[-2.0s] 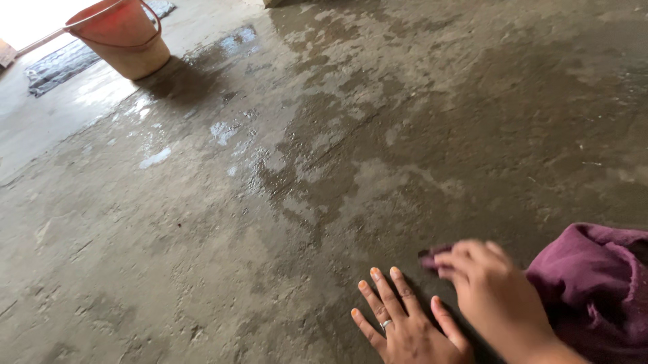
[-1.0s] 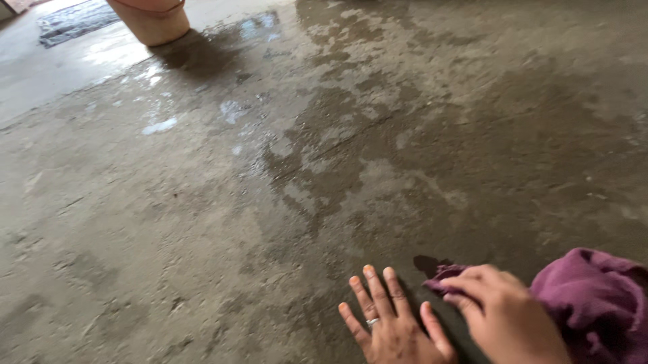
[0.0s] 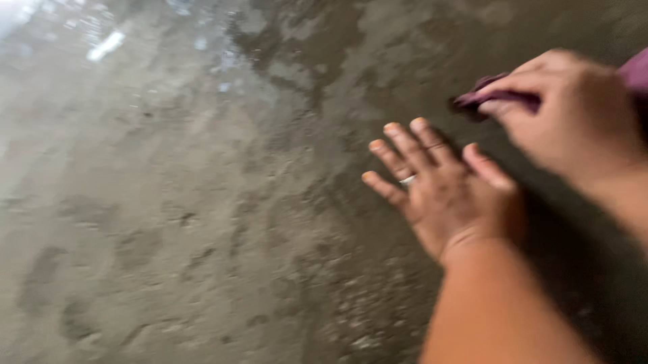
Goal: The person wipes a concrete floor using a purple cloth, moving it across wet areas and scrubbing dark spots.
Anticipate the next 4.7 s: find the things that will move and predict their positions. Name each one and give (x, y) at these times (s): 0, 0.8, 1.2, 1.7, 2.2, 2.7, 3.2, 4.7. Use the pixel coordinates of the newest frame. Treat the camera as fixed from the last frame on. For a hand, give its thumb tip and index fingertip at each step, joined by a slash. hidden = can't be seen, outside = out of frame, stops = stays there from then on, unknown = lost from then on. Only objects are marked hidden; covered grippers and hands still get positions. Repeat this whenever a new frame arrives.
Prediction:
purple cloth: (630, 79) outside outside outside outside outside outside outside
left hand: (467, 153)/(410, 119) (481, 118)/(424, 103) (484, 128)/(427, 104) (487, 124)/(430, 108) (501, 114)/(443, 97) outside outside outside
right hand: (490, 103)/(490, 88) (506, 96)/(494, 89) (481, 104)/(463, 93) (520, 80)/(508, 71) (607, 46)/(591, 9) outside outside outside

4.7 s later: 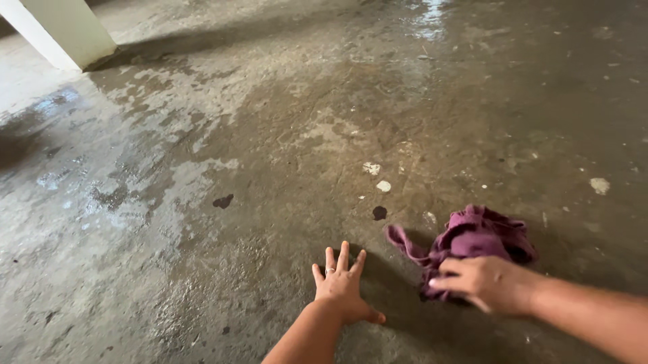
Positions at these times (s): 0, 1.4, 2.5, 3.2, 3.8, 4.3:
purple cloth: (474, 246) (477, 255) (480, 236) (479, 224) (483, 229) (484, 233)
left hand: (381, 326)/(361, 249) (382, 321)/(363, 250) (374, 316)/(358, 241) (368, 294)/(358, 225) stops
right hand: (462, 299)/(432, 289) (451, 309)/(417, 304) (433, 275)/(417, 261) (395, 224)/(387, 221) (392, 226)/(384, 222) (393, 238)/(379, 221)

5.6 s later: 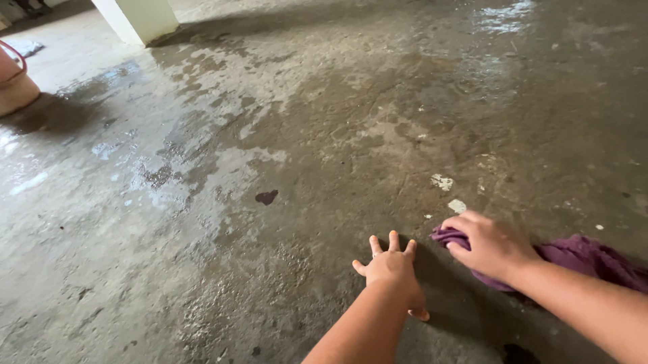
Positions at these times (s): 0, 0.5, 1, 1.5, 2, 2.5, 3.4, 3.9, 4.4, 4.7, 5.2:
purple cloth: (562, 261) (560, 286) (563, 286) (562, 288) (561, 280) (574, 277) (582, 282) (573, 284) (559, 257) (565, 265) (563, 268)
left hand: (422, 320)/(413, 239) (398, 335)/(394, 268) outside/(423, 286) stops
right hand: (448, 242)/(445, 227) (492, 341)/(473, 321) (493, 348)/(491, 334) (488, 350)/(484, 336) (494, 338)/(487, 326) (499, 321)/(484, 311) (508, 302)/(489, 285) (493, 277)/(481, 267) (439, 234)/(434, 208) (441, 264)/(421, 255) (437, 250)/(431, 230)

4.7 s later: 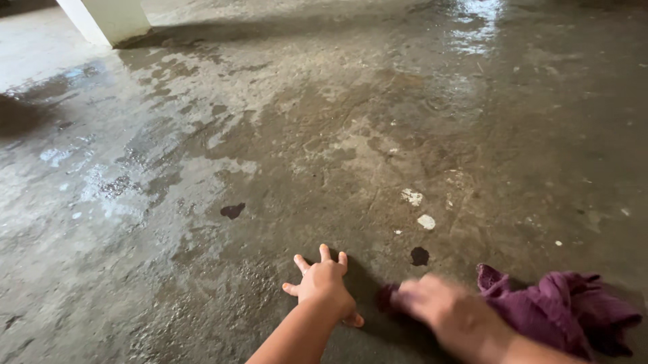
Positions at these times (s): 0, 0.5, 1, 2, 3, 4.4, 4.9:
purple cloth: (542, 308) (539, 308) (536, 295) (540, 301) (538, 297) (546, 312) (543, 314)
left hand: (360, 327)/(343, 251) (358, 334)/(343, 252) (361, 331)/(345, 252) (364, 332)/(347, 255) (363, 331)/(347, 255) outside/(355, 362) outside
right hand: (417, 303)/(396, 293) (412, 285)/(406, 263) (423, 271)/(417, 260) (422, 286)/(407, 279) (417, 270)/(411, 259) (490, 329)/(480, 309) (468, 353)/(458, 338)

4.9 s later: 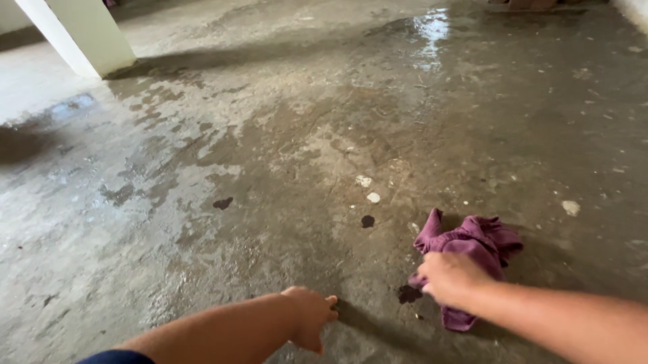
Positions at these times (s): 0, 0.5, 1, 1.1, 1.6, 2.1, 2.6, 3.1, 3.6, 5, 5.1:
purple cloth: (471, 255) (477, 259) (485, 261) (486, 267) (484, 272) (478, 260) (478, 262) (480, 264) (480, 262) (474, 271) (474, 266)
left hand: (316, 354)/(333, 318) (330, 357)/(322, 334) (336, 342)/(333, 336) (335, 343)/(336, 338) (341, 345)/(335, 335) outside/(379, 302) (340, 362)/(375, 304) outside/(379, 305) outside/(377, 303) outside/(382, 302) outside/(383, 301)
right hand: (422, 291)/(415, 282) (422, 312)/(422, 302) (421, 328)/(413, 319) (419, 337)/(410, 327) (423, 344)/(420, 335) (411, 326)/(411, 317) (413, 325)/(409, 319) (414, 335)/(416, 332) (410, 338)/(406, 332) (436, 259)/(434, 258) (430, 269)/(429, 269)

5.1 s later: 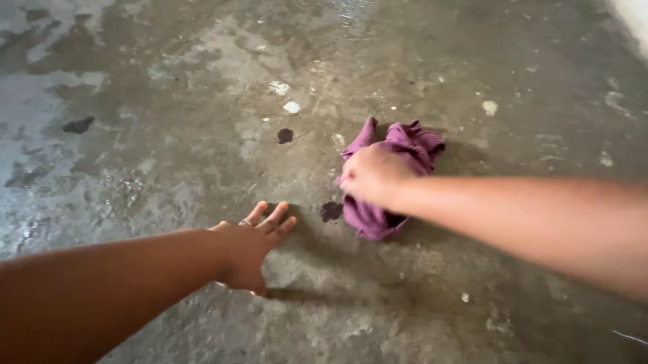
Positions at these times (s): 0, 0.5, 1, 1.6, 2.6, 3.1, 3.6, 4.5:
purple cloth: (389, 178) (385, 183) (388, 183) (391, 183) (398, 187) (404, 194) (406, 200) (404, 201)
left hand: (258, 296)/(293, 219) (254, 298)/(289, 220) (258, 300)/(293, 220) (260, 297)/(294, 222) (261, 300)/(299, 224) (266, 307)/(306, 230) (265, 306)/(309, 235) (246, 281)/(305, 236)
right hand: (344, 184)/(344, 185) (349, 181)/(356, 180) (356, 179)/(356, 177) (360, 186)/(364, 185) (365, 185)/(370, 181) (367, 207)/(364, 201) stops

